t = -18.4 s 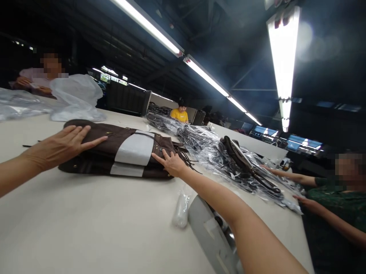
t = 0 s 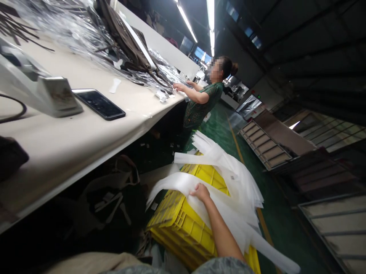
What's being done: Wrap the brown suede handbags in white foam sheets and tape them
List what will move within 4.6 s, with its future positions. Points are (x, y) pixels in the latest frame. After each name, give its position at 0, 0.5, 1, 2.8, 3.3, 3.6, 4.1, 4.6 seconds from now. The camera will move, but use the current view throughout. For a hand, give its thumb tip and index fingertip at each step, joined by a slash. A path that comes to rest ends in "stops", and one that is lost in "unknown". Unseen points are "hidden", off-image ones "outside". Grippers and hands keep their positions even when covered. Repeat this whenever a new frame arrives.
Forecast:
white foam strip: (206, 199) (202, 175) hidden hidden hidden hidden hidden hidden
right hand: (192, 194)/(195, 190) (200, 164)/(205, 161) unknown

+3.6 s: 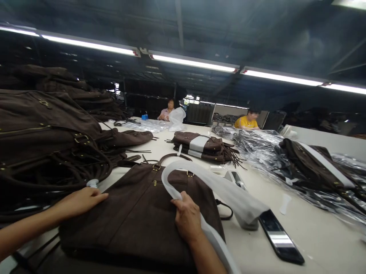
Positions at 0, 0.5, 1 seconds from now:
brown suede handbag: (143, 213) (159, 219) (157, 220)
left hand: (110, 193)/(96, 204) (92, 213)/(80, 231) (90, 215)/(96, 205)

